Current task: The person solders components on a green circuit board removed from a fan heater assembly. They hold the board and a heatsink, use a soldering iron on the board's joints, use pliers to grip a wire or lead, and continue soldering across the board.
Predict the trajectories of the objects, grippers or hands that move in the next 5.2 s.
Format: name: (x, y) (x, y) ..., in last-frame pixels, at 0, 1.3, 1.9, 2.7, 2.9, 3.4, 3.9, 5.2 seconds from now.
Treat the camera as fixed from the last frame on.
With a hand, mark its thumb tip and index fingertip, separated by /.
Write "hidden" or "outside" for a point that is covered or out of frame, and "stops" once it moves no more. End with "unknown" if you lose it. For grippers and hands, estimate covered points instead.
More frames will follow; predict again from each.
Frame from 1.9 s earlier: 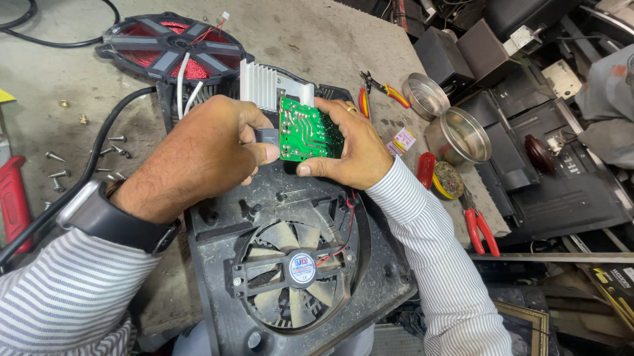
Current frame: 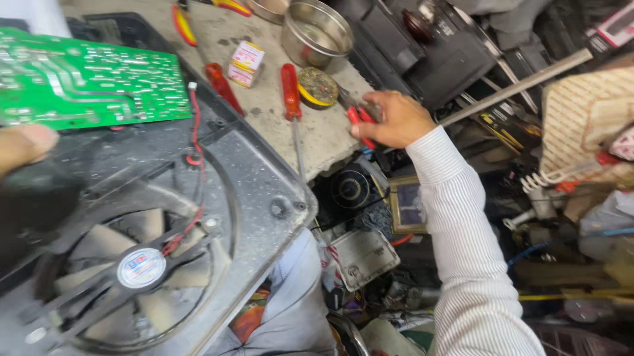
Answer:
green circuit board with heatsink: (87, 83) (97, 70) (95, 66) (99, 65) (101, 65) (107, 68) (112, 68) (98, 72)
red-handled needle-nose pliers: (361, 119) (237, 94) (227, 102) (220, 95) (219, 91) (216, 98) (207, 92) (190, 74)
left hand: (64, 129)/(30, 64) (67, 126)/(41, 50) (70, 127)/(43, 50) (80, 125)/(58, 43) (82, 127)/(60, 46) (84, 130)/(68, 53) (87, 133)/(66, 58) (77, 133)/(41, 61)
right hand: (354, 129)/(363, 98) (231, 115)/(232, 89) (224, 128)/(238, 127) (231, 118)/(240, 99) (233, 115)/(239, 93) (241, 119)/(237, 81) (237, 112)/(221, 71) (250, 116)/(180, 56)

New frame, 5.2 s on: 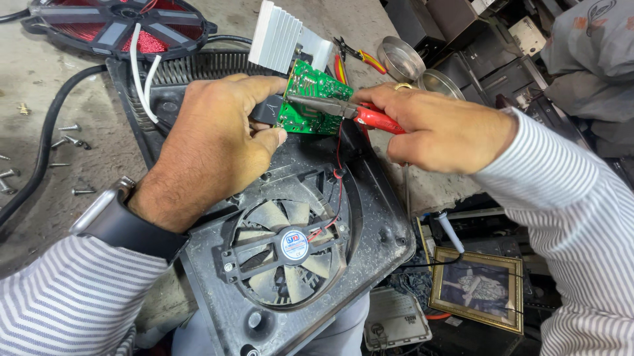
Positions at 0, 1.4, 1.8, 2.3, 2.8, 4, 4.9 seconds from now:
green circuit board with heatsink: (314, 99) (316, 98) (306, 96) (301, 96) (302, 97) (300, 96) (291, 109)
red-handled needle-nose pliers: (361, 114) (357, 119) (365, 130) (351, 153) (340, 163) (329, 164) (447, 180)
left hand: (280, 135)/(286, 85) (278, 135)/(290, 86) (274, 131)/(274, 79) (264, 126)/(274, 82) (265, 126)/(274, 83) (267, 120)/(263, 83) (235, 154)/(215, 128)
right hand: (393, 156)/(354, 98) (378, 144)/(348, 105) (362, 153)/(366, 137) (365, 183)/(366, 180) (350, 168)/(344, 183) (327, 172)/(337, 181) (442, 195)/(455, 179)

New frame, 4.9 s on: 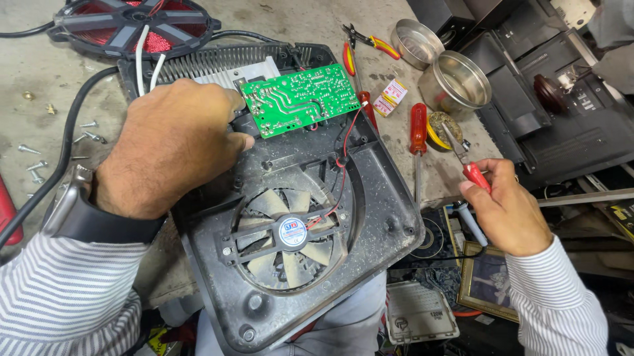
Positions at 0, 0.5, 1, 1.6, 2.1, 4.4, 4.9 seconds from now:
red-handled needle-nose pliers: (471, 168) (425, 155) (409, 156) stops
small pink and yellow solder box: (390, 97) (390, 97) (390, 97) (274, 72) (271, 80) hidden hidden
soldering iron with gray-blue handle: (467, 216) hidden hidden hidden hidden (564, 135) (544, 130)
left hand: (247, 147)/(228, 122) (206, 77)/(193, 70) (213, 65)/(206, 49) (288, 87)/(271, 3) (256, 69)/outside unknown
right hand: (464, 184)/(480, 167) (418, 167)/(446, 153) (399, 118)/(433, 89) (269, 97)/(290, 34) (274, 50)/(270, 8) (551, 126)/(539, 138) (530, 121)/(521, 132)

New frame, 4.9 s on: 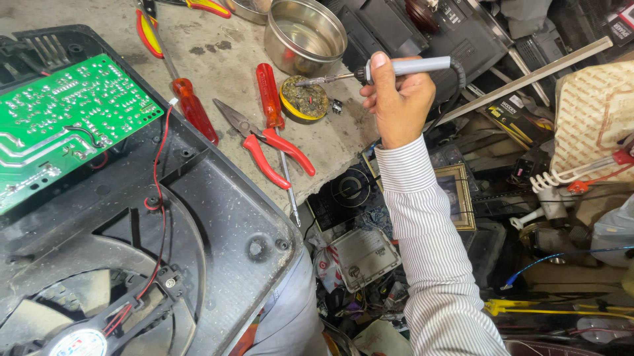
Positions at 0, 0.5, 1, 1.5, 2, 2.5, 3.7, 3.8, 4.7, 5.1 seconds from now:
soldering iron with gray-blue handle: (381, 70) (429, 55) (223, 18) (163, 39) (160, 60) (169, 102) (176, 72) (177, 72) (183, 89) (184, 90)
right hand: (382, 55)/(380, 68) (435, 36)/(416, 60) outside/(232, 17) (143, 7)/(169, 31) (147, 46)/(169, 40) (159, 108)/(184, 79) (166, 63)/(187, 59) (167, 61)/(187, 60) (178, 88)/(196, 77) (181, 89)/(198, 80)

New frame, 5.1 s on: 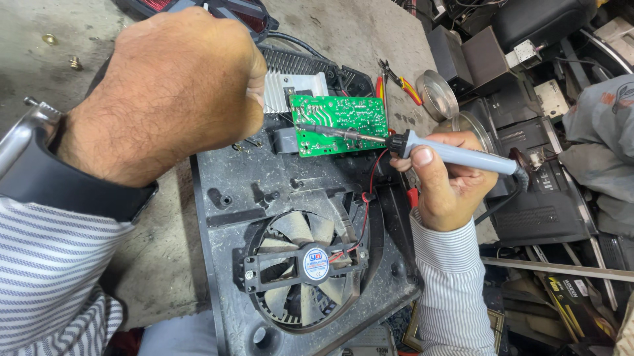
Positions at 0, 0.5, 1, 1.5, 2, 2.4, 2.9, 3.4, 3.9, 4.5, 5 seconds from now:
soldering iron with gray-blue handle: (418, 147) (417, 151) (417, 149) (415, 151) (416, 148) (417, 147) (437, 152) (432, 157) (425, 137) (414, 119) (410, 117)
left hand: (237, 83)/(234, 83) (245, 88)/(244, 80) (247, 95)/(239, 83) (244, 100)/(235, 86) (253, 108)/(248, 95) (257, 100)/(252, 90) (265, 106)/(264, 98) (270, 124)/(272, 113) (271, 127)/(274, 111) (271, 128)/(270, 116) (269, 134)/(273, 119)
right hand: (423, 147)/(426, 146) (420, 153)/(429, 145) (420, 150)/(427, 146) (421, 153)/(426, 146) (423, 150)/(428, 141) (427, 148)/(429, 143) (446, 154)/(442, 150) (449, 154)/(439, 158) (440, 130)/(429, 142) (426, 105)/(421, 126) (420, 103)/(415, 123)

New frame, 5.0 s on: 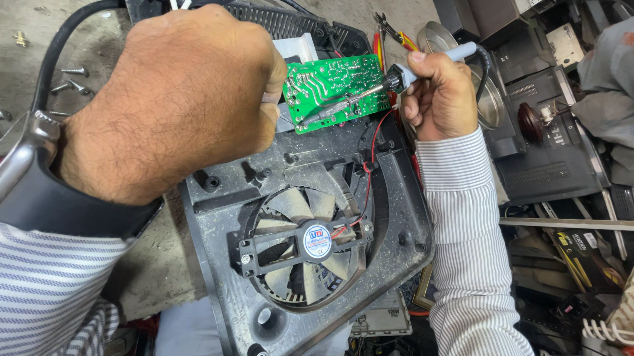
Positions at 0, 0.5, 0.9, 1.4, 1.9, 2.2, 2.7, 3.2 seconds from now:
left hand: (256, 104)/(259, 86) (254, 104)/(256, 90) (263, 112)/(253, 90) (262, 114)/(257, 95) (263, 112)/(262, 100) (266, 112)/(263, 105) (266, 119)/(261, 108) (266, 123)/(261, 113)
right hand: (423, 55)/(417, 79) (419, 55)/(418, 82) (418, 57)/(417, 80) (419, 59)/(414, 81) (426, 64)/(423, 83) (427, 66)/(423, 85) (430, 68)/(424, 84) (428, 69)/(427, 88)

